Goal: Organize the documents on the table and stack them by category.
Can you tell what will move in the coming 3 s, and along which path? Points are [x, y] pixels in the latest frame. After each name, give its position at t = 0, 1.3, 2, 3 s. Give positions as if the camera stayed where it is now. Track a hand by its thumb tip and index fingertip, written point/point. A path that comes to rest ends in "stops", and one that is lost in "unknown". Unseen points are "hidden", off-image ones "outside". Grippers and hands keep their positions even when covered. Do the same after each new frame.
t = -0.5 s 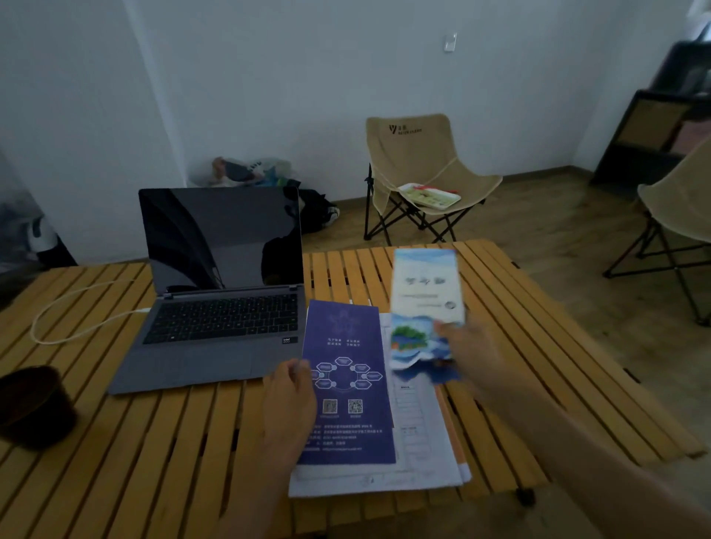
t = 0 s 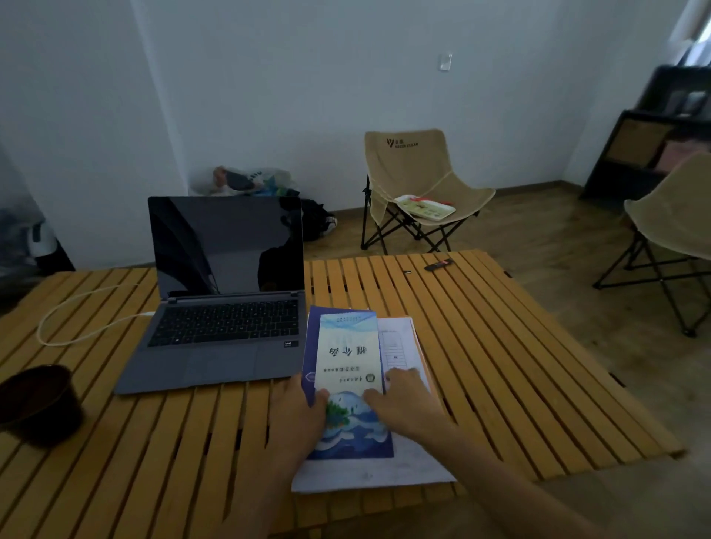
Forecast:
light blue illustrated brochure: [350, 380] [362, 388] [426, 321] [453, 279]
stack of white papers with purple leaflet: [372, 402] [389, 413] [443, 335] [468, 292]
left hand: [325, 389]/[313, 379] [357, 377]/[340, 381] [418, 303]/[409, 283] [455, 280]/[420, 272]
right hand: [365, 391]/[379, 385] [404, 376]/[423, 381] [477, 351]/[462, 351] [492, 283]/[504, 286]

